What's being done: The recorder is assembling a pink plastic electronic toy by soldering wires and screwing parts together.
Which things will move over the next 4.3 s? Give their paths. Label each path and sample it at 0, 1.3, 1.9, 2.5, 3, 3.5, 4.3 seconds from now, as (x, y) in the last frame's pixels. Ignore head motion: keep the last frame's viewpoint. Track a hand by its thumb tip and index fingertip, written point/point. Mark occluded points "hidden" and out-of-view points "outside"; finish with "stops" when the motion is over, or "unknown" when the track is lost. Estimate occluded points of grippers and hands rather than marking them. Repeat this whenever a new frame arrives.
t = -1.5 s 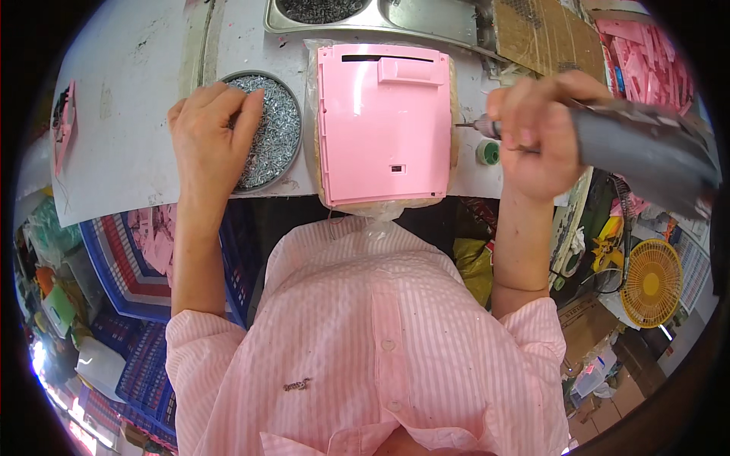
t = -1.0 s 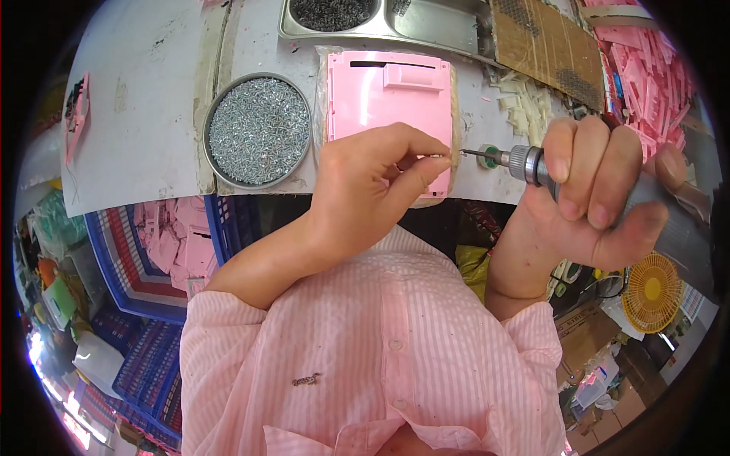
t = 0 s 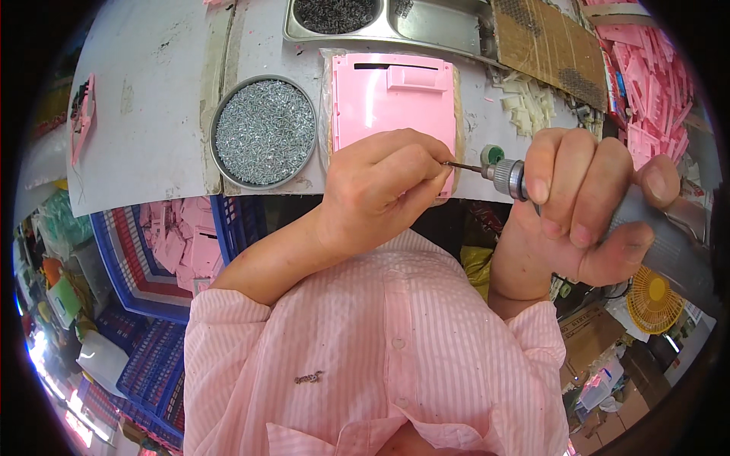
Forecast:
gray electric screwdriver: (627, 211) (627, 150) (580, 37) (539, 23) outside (398, 15) (371, 30)
left hand: (443, 169)/(436, 174) (434, 149)/(437, 138) (395, 93)/(395, 91) (371, 108)/(365, 98) (283, 118)/(270, 126) (311, 124)/(290, 124) (327, 126)/(312, 107)
right hand: (644, 272)/(660, 197) (619, 177)/(619, 116) (502, 11)/outside (549, 44)/outside outside (296, 43)/(312, 12) (365, 40)/outside

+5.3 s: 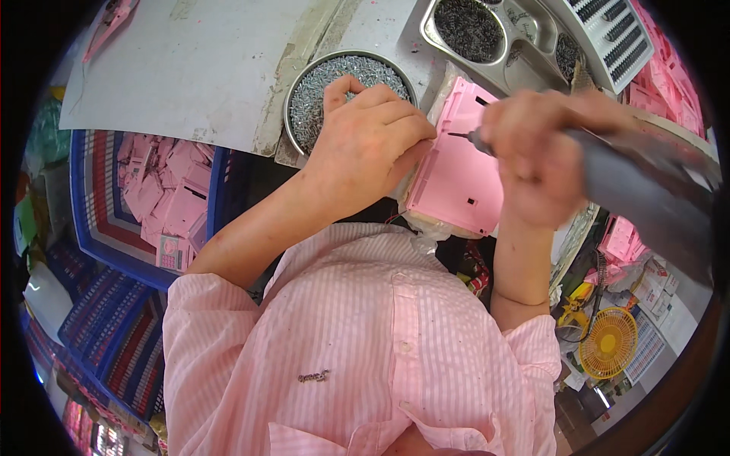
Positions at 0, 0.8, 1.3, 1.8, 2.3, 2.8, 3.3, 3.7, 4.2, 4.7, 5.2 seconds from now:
gray electric screwdriver: (610, 177) (572, 283) (558, 279) (669, 316) (689, 244) (691, 226) (701, 158) stops
closed pink toy casing: (462, 162) (462, 162) (468, 142) (108, 182) hidden hidden hidden hidden hidden hidden hidden
open pink toy panel with circuit board and wires: hidden hidden hidden hidden hidden hidden hidden (503, 182) (480, 165) (474, 164) (474, 164)
left hand: (421, 146)/(425, 136) (406, 176)/(429, 147) (492, 129)/(508, 106) (125, 202)/(110, 198) unknown
right hand: (540, 135)/(557, 92) (543, 263)/(559, 215) (467, 247)/(489, 215) (662, 307)/(677, 274) (658, 223)/(660, 191) (654, 212)/(653, 190) (591, 135)/(591, 82) (519, 174)/(490, 164) (517, 169)/(519, 166) (520, 201)/(533, 157) (473, 290)/(481, 267)

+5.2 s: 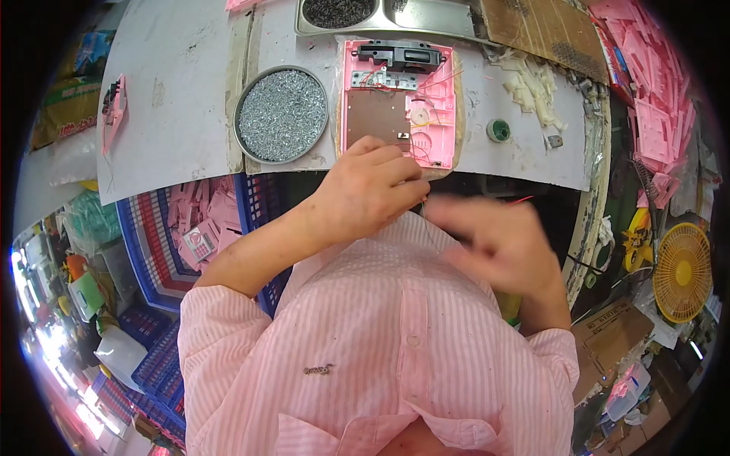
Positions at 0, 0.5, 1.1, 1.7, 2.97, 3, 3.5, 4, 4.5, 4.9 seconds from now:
left hand: (408, 202)/(424, 184) (396, 197)/(407, 178) (345, 174)/(336, 177) (327, 160)/(325, 144) (359, 187)/(359, 174) (362, 187)/(362, 174) (358, 193)/(358, 178) (358, 189)/(357, 173) (354, 187)/(356, 173) (367, 81)/(364, 69)
right hand: (452, 232)/(447, 202) (423, 188)/(412, 159) (367, 174)/(370, 163) (365, 170)/(374, 161) outside outside outside (441, 149)/(438, 139) (419, 164)/(428, 147) (527, 104)/(536, 90)

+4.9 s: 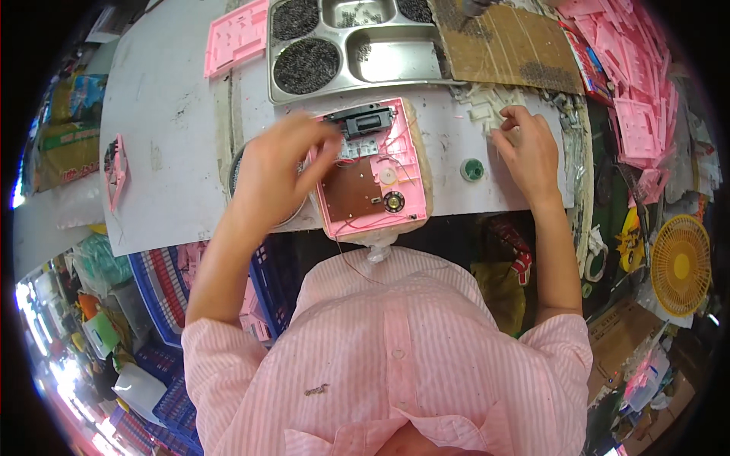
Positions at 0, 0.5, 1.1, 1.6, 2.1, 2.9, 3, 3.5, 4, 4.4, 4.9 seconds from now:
white plastic latch: hidden hidden (501, 102) (428, 190) (477, 148) (400, 173) (401, 174) (394, 173) stops
small metal spring: hidden hidden hidden (383, 177) (453, 132) (378, 178) (378, 178) hidden hidden hidden hidden
small silver motor: hidden hidden hidden hidden hidden hidden hidden hidden hidden (562, 117) (519, 148)
left hand: (335, 151)/(331, 139) (364, 53)/(364, 50) (381, 62)/(387, 53) (366, 170)/(370, 167) (392, 187)/(385, 182) (382, 215)/(383, 204) (384, 217)/(384, 201) (387, 231)/(378, 183) (370, 226)/(377, 185) (383, 197)/(392, 162) (509, 144)/(503, 130)
right hand: (498, 132)/(505, 116) (514, 114)/(515, 97) (491, 113)/(492, 94) (425, 207)/(425, 176) (484, 158)/(477, 139) (418, 179)/(409, 162) (419, 179)/(410, 162) (407, 180)/(399, 162) (517, 119)/(519, 103) (560, 124)/(568, 118) (513, 157)/(520, 136)

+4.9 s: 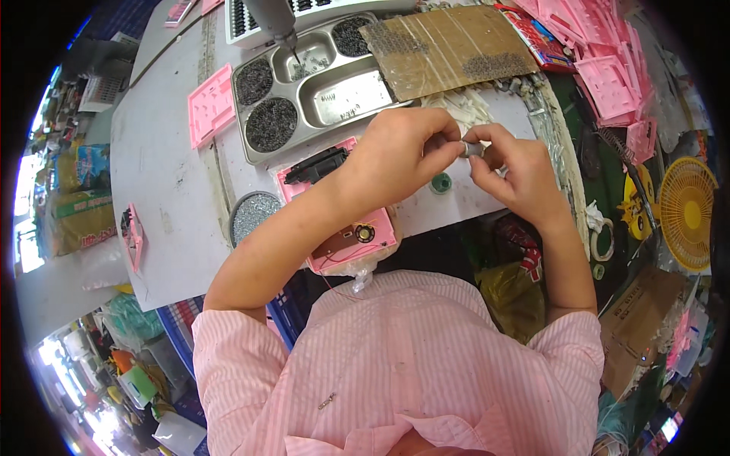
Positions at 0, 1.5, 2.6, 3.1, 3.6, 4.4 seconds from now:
small silver motor: (472, 149) (448, 173) (396, 218) (391, 231) (390, 243) (414, 207)
small white plastic gear: hidden hidden (391, 235) (378, 243) (373, 246) hidden
left hand: (457, 150)/(450, 137) (360, 108)/(357, 93) (381, 241)/(367, 212) (375, 249)/(360, 218) (370, 249)/(360, 241) (345, 216)/(330, 197)
right hand: (469, 160)/(470, 137) (457, 185)/(441, 162) (399, 237)/(380, 202) (393, 247)/(374, 216) (392, 255)/(377, 231) (416, 218)/(404, 198)

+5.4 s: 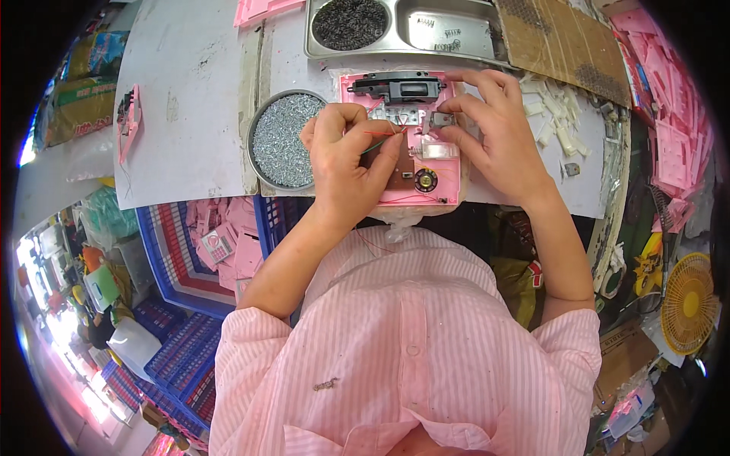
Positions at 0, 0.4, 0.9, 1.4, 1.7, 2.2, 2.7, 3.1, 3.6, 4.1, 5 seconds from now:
black-handled soldering iron: hidden hidden hidden hidden hidden hidden (668, 265) (664, 268) (564, 221) (521, 184) (513, 188)
left hand: (393, 139)/(388, 130) (405, 144)/(404, 136) (401, 106)/(399, 96) (393, 128)/(393, 118) (365, 120)/(356, 113) (426, 140)/(423, 101) (420, 137)/(426, 133) (431, 126)/(426, 123) stops
right hand: (451, 128)/(450, 109) (449, 126)/(447, 110) (405, 131)/(409, 117) (425, 127)/(433, 117) (412, 123)/(419, 116) (443, 124)/(448, 120) (621, 240)/(620, 236) (663, 250)/(664, 249) (548, 219)/(566, 209) (496, 187)/(515, 172) (488, 191)/(506, 180)

